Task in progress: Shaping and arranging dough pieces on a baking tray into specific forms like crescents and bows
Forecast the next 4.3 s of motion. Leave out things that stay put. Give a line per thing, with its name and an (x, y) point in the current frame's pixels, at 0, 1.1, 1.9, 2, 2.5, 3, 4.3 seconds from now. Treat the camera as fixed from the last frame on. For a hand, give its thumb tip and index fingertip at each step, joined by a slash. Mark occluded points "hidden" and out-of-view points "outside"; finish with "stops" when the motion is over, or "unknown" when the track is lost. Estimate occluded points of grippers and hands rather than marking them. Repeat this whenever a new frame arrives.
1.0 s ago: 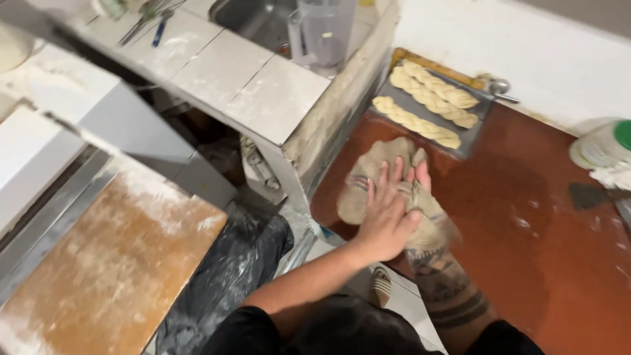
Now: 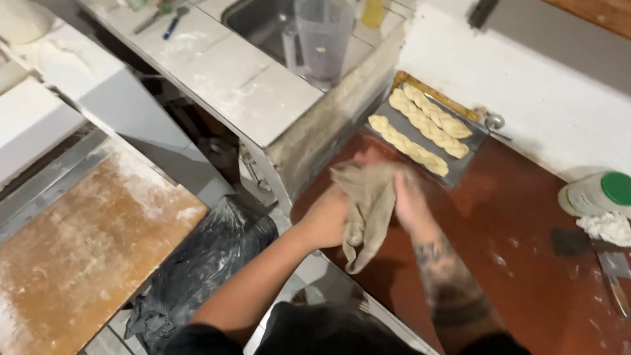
beige striped cloth towel: (369, 205) (366, 218) (325, 186) (321, 192) (339, 139) (265, 110) (265, 110)
left hand: (395, 204)/(397, 180) (371, 192)/(371, 189) (288, 167)/(302, 179) (283, 167)/(301, 173) (265, 193)/(285, 189) (258, 226)/(279, 197) (450, 250)/(474, 199)
right hand: (377, 171)/(362, 154) (382, 231)/(385, 232) (344, 188)/(319, 181) (349, 187)/(334, 178) (308, 129)/(308, 115) (277, 204)/(277, 182) (568, 328)/outside

